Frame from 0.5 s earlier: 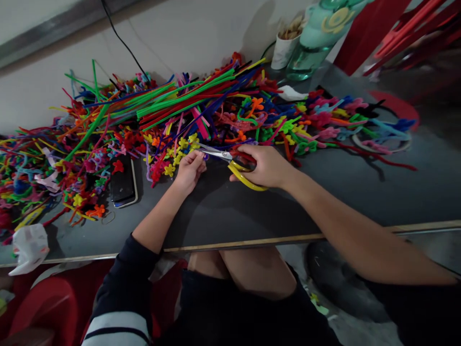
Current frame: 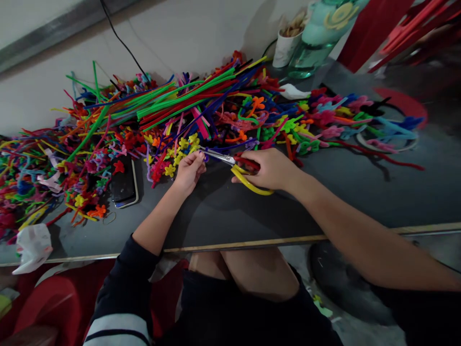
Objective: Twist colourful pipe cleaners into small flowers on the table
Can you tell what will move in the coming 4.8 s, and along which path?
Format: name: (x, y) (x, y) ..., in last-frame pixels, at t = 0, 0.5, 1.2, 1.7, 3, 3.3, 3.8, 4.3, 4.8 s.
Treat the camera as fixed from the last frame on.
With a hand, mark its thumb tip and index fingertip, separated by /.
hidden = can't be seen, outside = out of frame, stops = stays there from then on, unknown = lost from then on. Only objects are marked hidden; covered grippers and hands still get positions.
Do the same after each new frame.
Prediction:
scissors with yellow and red handles: (239, 166) (244, 163) (302, 128) stops
purple pipe cleaner flower: (210, 155) (214, 156) (215, 154) (211, 155) (217, 157) (218, 159) (214, 159) (218, 166) (217, 166)
left hand: (206, 149)/(202, 161) (208, 152)/(204, 162) (209, 157)/(206, 159) (203, 155)/(201, 156) (216, 160)/(214, 162) (222, 165)/(217, 166) (216, 160)/(213, 163) (210, 167)/(220, 164) (209, 169)/(216, 164)
right hand: (231, 178)/(241, 170) (237, 167)/(247, 167) (221, 156)/(213, 146) (223, 151)/(216, 153) (228, 149)/(222, 145) (223, 153)/(220, 155) (217, 164)/(210, 163) (215, 171)/(218, 175) (218, 172)/(222, 174)

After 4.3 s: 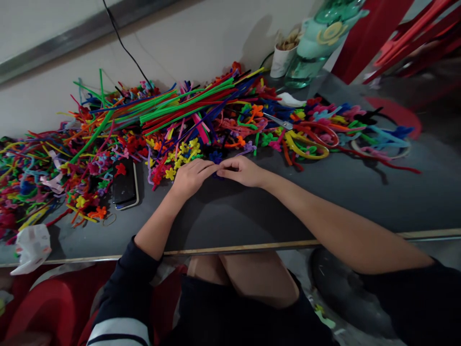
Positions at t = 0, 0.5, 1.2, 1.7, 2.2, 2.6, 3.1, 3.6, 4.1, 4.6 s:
left hand: (210, 170)/(220, 168) (209, 173)/(216, 168) (217, 173)/(212, 180) (212, 171)/(216, 167) (213, 162)/(213, 170) (215, 163)/(213, 168) (217, 166)/(216, 156) (213, 165)/(213, 160) (217, 164)/(216, 168) (223, 170)/(219, 180)
right hand: (214, 175)/(218, 179) (218, 175)/(221, 178) (218, 174)/(219, 175) (219, 169)/(221, 171) (218, 167)/(218, 169) (217, 168)/(217, 170) (218, 163)/(217, 167) (219, 165)/(215, 167) (227, 152)/(223, 149) (217, 163)/(214, 165)

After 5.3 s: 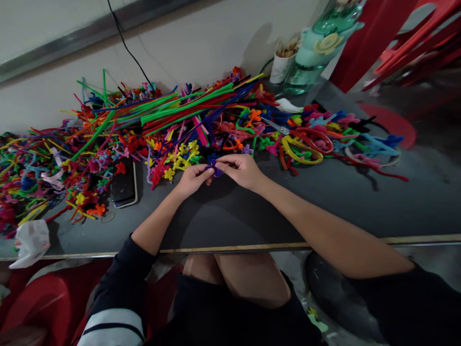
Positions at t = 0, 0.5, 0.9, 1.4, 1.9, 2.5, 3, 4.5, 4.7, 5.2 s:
left hand: (217, 170)/(211, 180) (212, 170)/(205, 181) (219, 176)/(212, 186) (214, 164)/(209, 176) (208, 163)/(209, 167) (212, 167)/(212, 173) (216, 169)/(212, 177) (212, 167)/(210, 175) (216, 169)/(211, 177) (207, 175)/(217, 171)
right hand: (214, 164)/(211, 164) (221, 162)/(217, 162) (217, 168)/(210, 170) (213, 170)/(209, 167) (212, 172)/(212, 173) (214, 171)/(214, 172) (211, 176)/(213, 177) (215, 172)/(216, 172) (215, 176)/(217, 177) (215, 178)/(217, 178)

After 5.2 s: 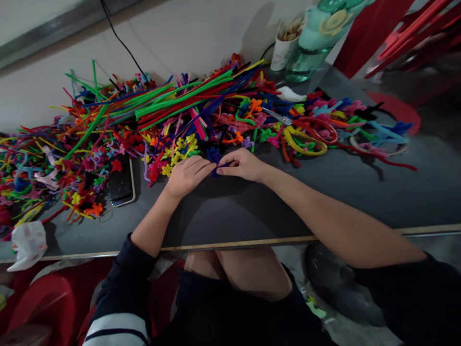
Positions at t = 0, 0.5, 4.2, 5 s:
purple pipe cleaner flower: (215, 170) (216, 168) (215, 155) (215, 154)
left hand: (207, 170)/(216, 165) (212, 170)/(208, 174) (213, 147)/(213, 146) (212, 155)/(213, 158)
right hand: (215, 174)/(216, 173) (215, 172)/(216, 172) (218, 157)/(217, 158) (216, 157)/(216, 159)

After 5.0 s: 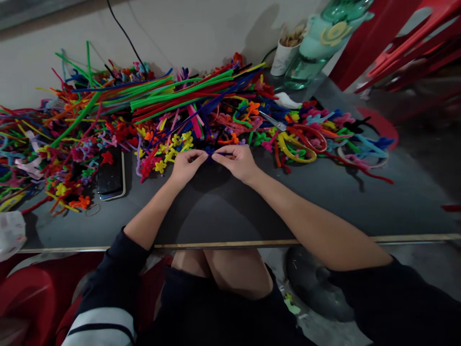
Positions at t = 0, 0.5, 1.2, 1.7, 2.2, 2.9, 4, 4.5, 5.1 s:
purple pipe cleaner flower: (210, 154) (209, 154) (211, 152) (216, 162) (210, 155) (213, 162) (211, 158) (213, 161) (212, 158)
left hand: (206, 154)/(207, 158) (206, 155)/(206, 158) (205, 154)/(207, 152) (214, 164)/(214, 162) (209, 157)/(207, 152) (204, 161)/(212, 158) (206, 160)/(204, 168) (205, 165)/(210, 163) (207, 158)/(208, 161)
right hand: (210, 156)/(210, 158) (210, 154)/(208, 157) (224, 144)/(220, 136) (215, 153)/(210, 157) (216, 160)/(206, 157) (208, 164)/(214, 169) (212, 164)/(211, 165) (212, 167)/(213, 170) (211, 162)/(214, 166)

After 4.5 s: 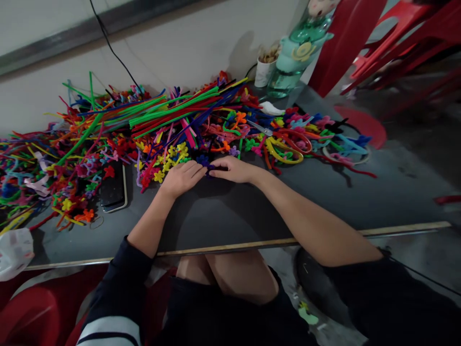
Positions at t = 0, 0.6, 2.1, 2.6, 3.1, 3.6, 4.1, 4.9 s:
purple pipe cleaner flower: (208, 169) (208, 166) (207, 182) (207, 181) (196, 159) (199, 159) (207, 169) (208, 168)
left hand: (201, 173)/(205, 171) (203, 166)/(204, 169) (202, 157)/(227, 184) (195, 154)/(230, 174) (181, 152)/(200, 150) (196, 154)/(207, 152) (206, 161)/(215, 157) (208, 162)/(216, 157)
right hand: (208, 175)/(209, 177) (206, 170)/(210, 173) (208, 176)/(202, 178) (208, 172)/(202, 176) (204, 164)/(197, 151) (206, 166)/(199, 154) (211, 170)/(207, 165) (210, 171)/(206, 167)

